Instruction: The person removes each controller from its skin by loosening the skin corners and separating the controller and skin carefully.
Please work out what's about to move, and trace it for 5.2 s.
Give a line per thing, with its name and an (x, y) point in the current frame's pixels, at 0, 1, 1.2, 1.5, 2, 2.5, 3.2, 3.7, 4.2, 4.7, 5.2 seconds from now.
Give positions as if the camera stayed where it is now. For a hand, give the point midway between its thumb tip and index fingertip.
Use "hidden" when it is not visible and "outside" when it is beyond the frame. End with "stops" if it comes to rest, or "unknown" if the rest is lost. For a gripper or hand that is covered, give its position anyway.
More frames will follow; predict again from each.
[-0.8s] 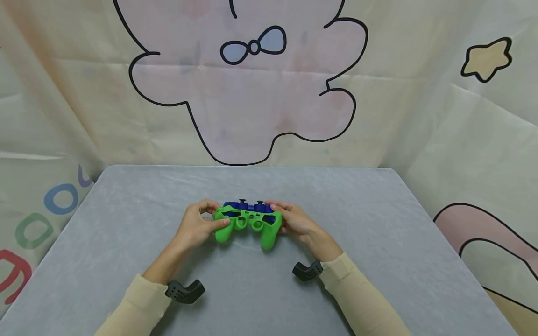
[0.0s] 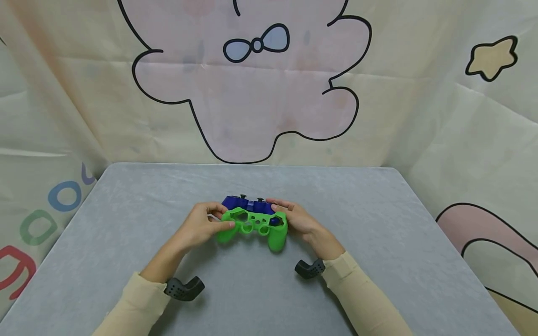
green silicone controller skin: (254, 223) (261, 231) (264, 233) (266, 236) (256, 227) (249, 215) (245, 203) (247, 204) (250, 198) (260, 189) (299, 193)
left hand: (235, 220) (250, 231) (252, 231) (254, 231) (247, 223) (235, 212) (224, 197) (218, 200) (225, 188) (236, 185) (276, 188)
right hand: (272, 204) (277, 207) (275, 208) (274, 210) (276, 205) (280, 190) (275, 195) (275, 193) (279, 185) (291, 180) (326, 186)

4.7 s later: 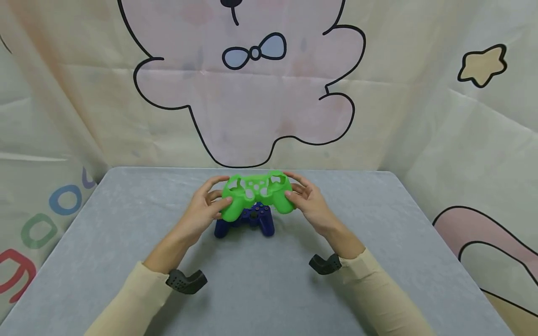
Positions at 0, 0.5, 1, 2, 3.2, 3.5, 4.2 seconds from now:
green silicone controller skin: (257, 191) (295, 195) (322, 197) (351, 208) (346, 212) stops
left hand: (234, 188) (273, 191) (302, 193) (335, 205) (324, 210) (312, 210) (254, 197)
right hand: (289, 183) (323, 190) (348, 191) (373, 203) (364, 193) (343, 192) (297, 194)

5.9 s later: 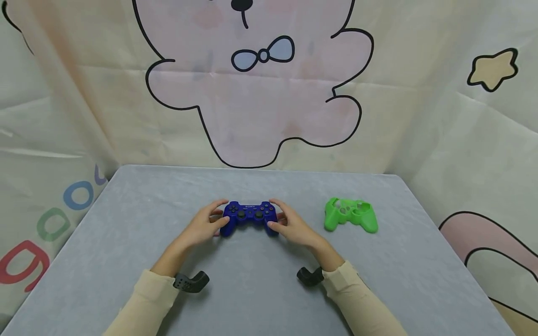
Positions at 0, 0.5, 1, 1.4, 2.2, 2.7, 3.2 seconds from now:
blue game controller: (250, 215) (249, 214) (251, 211) (251, 208) (264, 202) (276, 204) hidden
left hand: (231, 210) (232, 214) (233, 211) (233, 208) (246, 201) (261, 203) unknown
right hand: (272, 212) (271, 216) (273, 210) (274, 208) (285, 200) (297, 202) unknown

